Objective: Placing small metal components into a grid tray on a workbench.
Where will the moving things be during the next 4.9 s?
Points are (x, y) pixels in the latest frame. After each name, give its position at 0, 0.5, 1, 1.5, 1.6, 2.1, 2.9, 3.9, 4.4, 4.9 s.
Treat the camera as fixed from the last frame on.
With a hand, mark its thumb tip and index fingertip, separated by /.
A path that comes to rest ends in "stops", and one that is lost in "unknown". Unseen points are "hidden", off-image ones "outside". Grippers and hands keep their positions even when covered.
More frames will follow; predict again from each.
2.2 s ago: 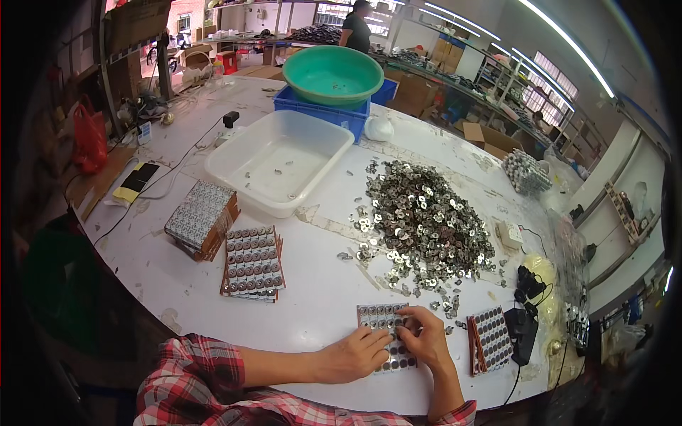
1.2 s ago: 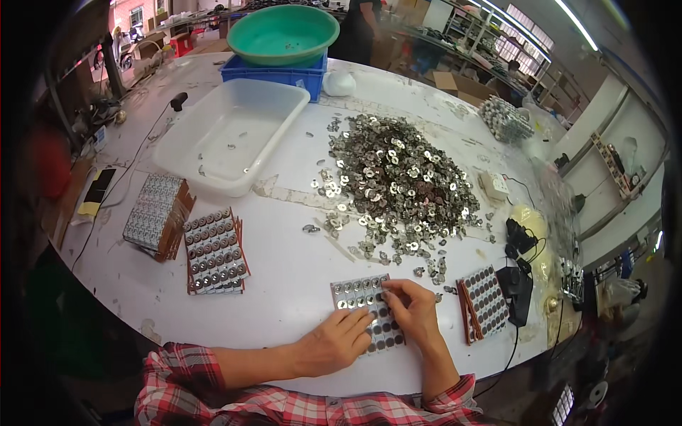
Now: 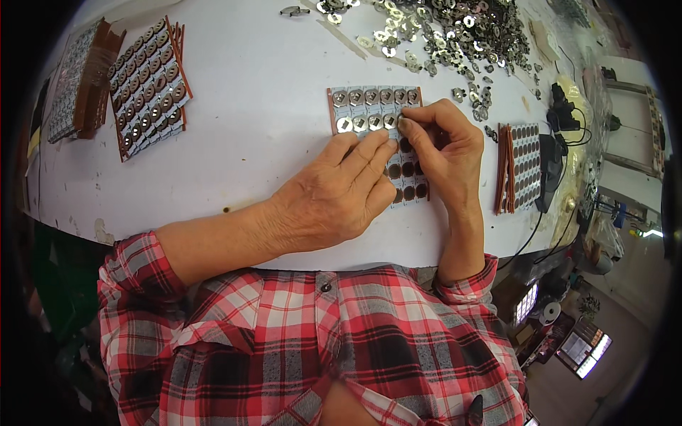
small round metal component: (402, 120) (404, 147) (385, 165) (416, 117) (413, 116) (411, 116) (399, 102) stops
small round metal component: hidden hidden hidden hidden hidden hidden (431, 80) (439, 142) (438, 143) (340, 149)
left hand: (370, 192)/(367, 185) (372, 177)/(371, 172) (377, 172)/(378, 171) (358, 219)/(388, 155) (359, 219)/(387, 155) (364, 221)/(384, 158) (357, 213)/(375, 148) (315, 155)/(355, 106) (313, 126)/(356, 111) (326, 126)/(348, 103)
right hand: (405, 123)/(405, 114) (411, 151)/(404, 128) (394, 161)/(391, 140) (418, 117)/(422, 107) (414, 118)/(417, 108) (416, 121)/(412, 112) (439, 87)/(435, 77) (446, 144)/(446, 136) (442, 148)/(438, 132) (354, 148)/(352, 138)

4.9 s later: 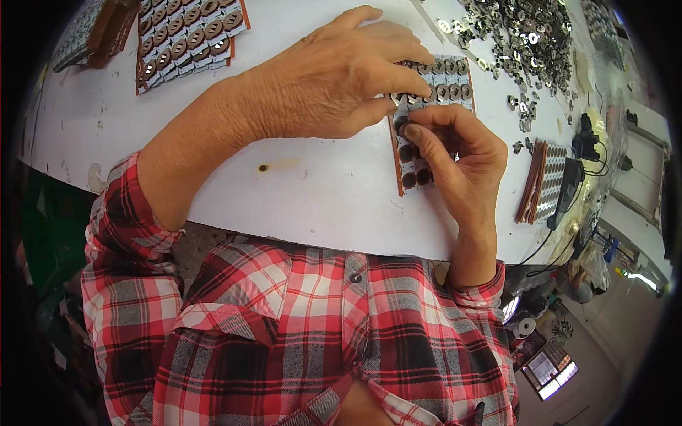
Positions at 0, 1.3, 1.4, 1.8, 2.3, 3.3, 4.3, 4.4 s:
small round metal component: hidden (506, 105) (506, 106) (433, 124) (418, 126) stops
small round metal component: hidden hidden hidden hidden hidden (505, 106) (467, 122) (468, 122)
left hand: (396, 98)/(424, 81) (376, 94)/(423, 86) (377, 94)/(425, 86) (399, 105)/(427, 84) (400, 108)/(428, 83) (372, 99)/(419, 89) (402, 132)/(426, 104) (394, 135)/(423, 104)
right hand: (412, 127)/(412, 117) (504, 114)/(507, 101) (504, 115)/(506, 101) (437, 129)/(432, 110) (424, 131)/(422, 118) (507, 108)/(507, 99) (469, 123)/(468, 111) (471, 123)/(469, 111)

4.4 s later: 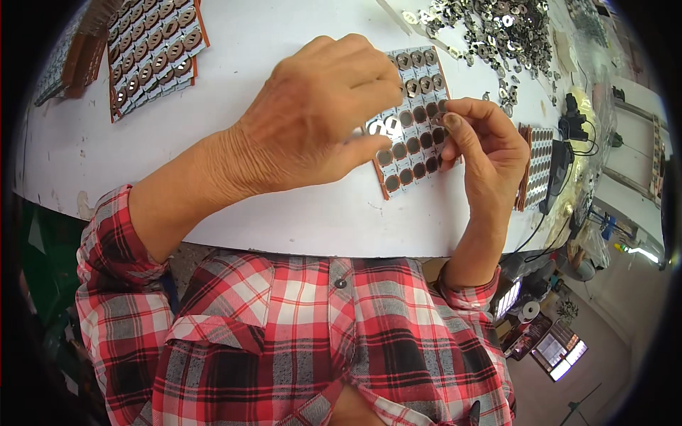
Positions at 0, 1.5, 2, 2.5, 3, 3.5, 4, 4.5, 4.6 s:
small round metal component: (442, 115) (410, 122) stops
small round metal component: hidden (450, 100) (455, 115) (424, 119) (415, 122) (423, 120) stops
small round metal component: hidden hidden hidden hidden hidden hidden (460, 72) (462, 91) (461, 89)
left hand: (367, 136)/(393, 101) (354, 167)/(392, 111) (359, 165)/(395, 112) (361, 170)/(405, 119) (360, 178)/(402, 122) (364, 174)/(403, 121) (368, 174)/(405, 121) (360, 172)/(402, 119) (360, 172)/(402, 118)
right hand: (447, 115)/(445, 103) (451, 112)/(450, 96) (461, 113)/(454, 102) (429, 120)/(427, 108) (420, 130)/(418, 117) (456, 94)/(453, 80) (467, 74)/(460, 57) (464, 102)/(468, 82) (465, 100)/(469, 82)

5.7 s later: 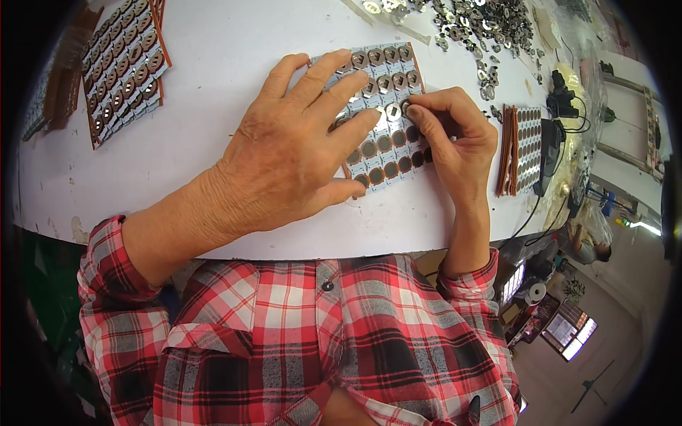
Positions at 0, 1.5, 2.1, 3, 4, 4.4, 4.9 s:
grid tray with orange edges: (382, 117) (380, 118) (379, 118) (379, 117) (377, 107) (371, 108) (380, 106)
small round metal component: hidden (443, 106) (427, 106) (419, 103) (417, 92) stops
small round metal component: hidden hidden hidden hidden (366, 142) (349, 145) (346, 144)
right hand: (415, 109)/(414, 99) (455, 108)/(448, 92) (431, 102)/(425, 88) (426, 102)/(421, 89) (377, 136)/(377, 118) (366, 145)/(367, 135) (364, 147)/(356, 135)

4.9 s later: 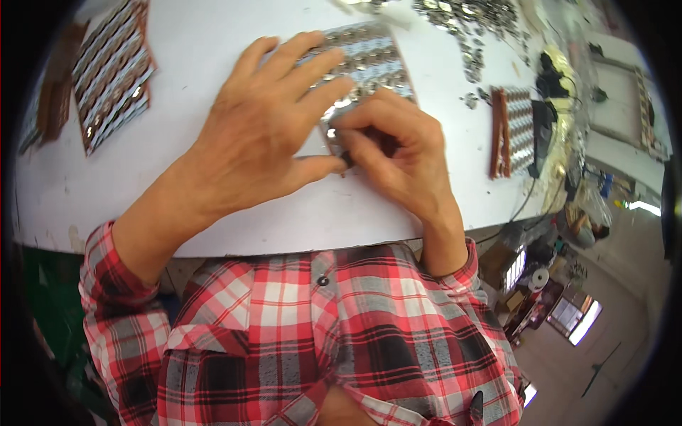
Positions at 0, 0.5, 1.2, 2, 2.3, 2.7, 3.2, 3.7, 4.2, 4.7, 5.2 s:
small round metal component: (470, 100) (471, 102) (398, 132) (358, 128) (354, 130) (356, 125) (353, 124) (346, 117) stops
small round metal component: hidden hidden (464, 95) (464, 95) (464, 95) (464, 95) (464, 95) (469, 94) (381, 122) (370, 118) (371, 119)
right hand: (354, 136)/(345, 125) (479, 106)/(480, 98) (404, 134)/(396, 111) (378, 120)/(373, 99) (374, 125)/(370, 106) (373, 130)/(371, 114) (377, 125)/(375, 111) (476, 95)/(475, 88) (394, 125)/(386, 101) (386, 121)/(375, 91) (388, 121)/(384, 91)

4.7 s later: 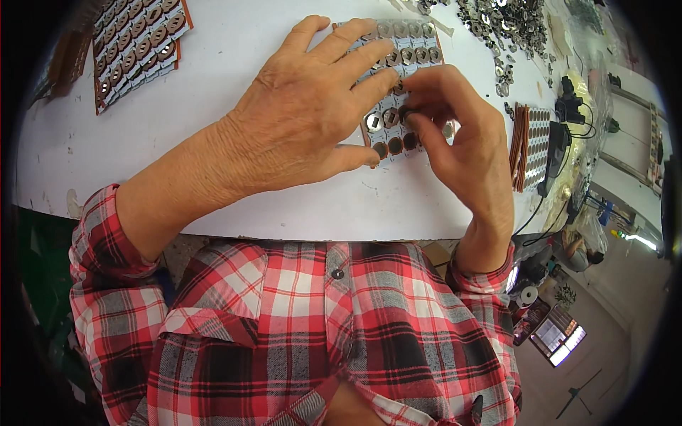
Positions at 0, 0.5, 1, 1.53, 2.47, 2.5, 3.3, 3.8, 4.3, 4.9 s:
small round metal component: hidden hidden hidden (489, 94) (472, 93) (473, 92) (436, 102) (418, 106) (412, 109) (404, 109)
left hand: (355, 144)/(400, 74) (352, 144)/(395, 74) (346, 132)/(386, 72) (359, 100)/(379, 66) (352, 95)/(370, 62) (352, 95)/(371, 62) (345, 91)/(383, 61) (350, 129)/(390, 66) (347, 148)/(386, 71) (338, 145)/(382, 68)
right hand: (416, 119)/(410, 88) (417, 119)/(418, 89) (471, 105)/(477, 90) (491, 99)/(490, 92) (473, 100)/(475, 85) (474, 98)/(476, 84) (439, 104)/(442, 90) (423, 105)/(422, 92) (419, 112)/(416, 100) (408, 115)/(405, 101)

